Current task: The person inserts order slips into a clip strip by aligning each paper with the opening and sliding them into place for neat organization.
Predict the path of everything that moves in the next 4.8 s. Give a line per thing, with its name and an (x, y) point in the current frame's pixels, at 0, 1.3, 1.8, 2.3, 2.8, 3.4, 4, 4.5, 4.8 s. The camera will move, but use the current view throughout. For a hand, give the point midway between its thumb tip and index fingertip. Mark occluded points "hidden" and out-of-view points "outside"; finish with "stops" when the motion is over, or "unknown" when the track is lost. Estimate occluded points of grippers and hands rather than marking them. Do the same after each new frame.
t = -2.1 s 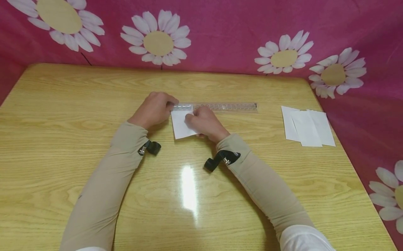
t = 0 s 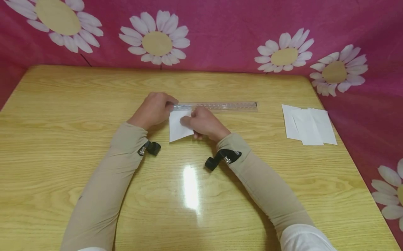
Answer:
right hand: (188, 126) (244, 109) (265, 106) (272, 108) (286, 107) (300, 113) (306, 126) stops

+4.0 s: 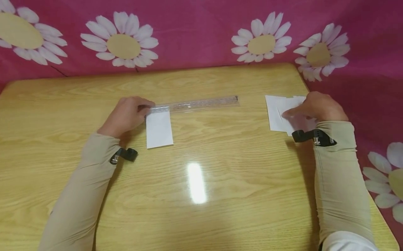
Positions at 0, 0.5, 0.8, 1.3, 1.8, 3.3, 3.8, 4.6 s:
white paper order slip: (297, 117) (296, 117) (295, 116) (290, 110) (291, 97) (275, 97) (271, 98) (263, 103)
right hand: (290, 117) (291, 119) (292, 117) (291, 105) (290, 94) (275, 93) (271, 95) (265, 100)

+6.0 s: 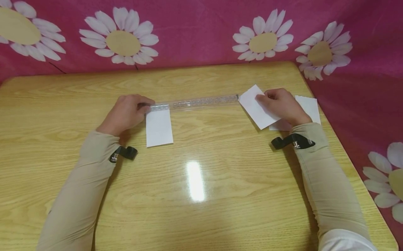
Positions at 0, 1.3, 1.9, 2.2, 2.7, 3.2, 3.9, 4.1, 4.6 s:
white paper order slip: (259, 107) (254, 110) (251, 111) (248, 112) (249, 113) (247, 113) (245, 113) stops
right hand: (260, 102) (257, 107) (250, 108) (248, 111) (249, 109) (251, 112) (245, 110) stops

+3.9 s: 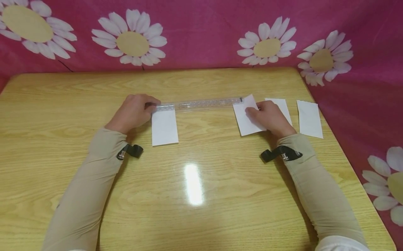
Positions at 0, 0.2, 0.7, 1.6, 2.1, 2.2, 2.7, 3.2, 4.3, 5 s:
white paper order slip: (248, 115) (247, 115) (246, 116) (243, 116) (243, 116) (243, 116) (242, 116) (241, 116) (238, 117) (237, 117)
right hand: (249, 112) (248, 113) (247, 114) (244, 114) (244, 114) (243, 114) (242, 115) (242, 115) (240, 116) (239, 117)

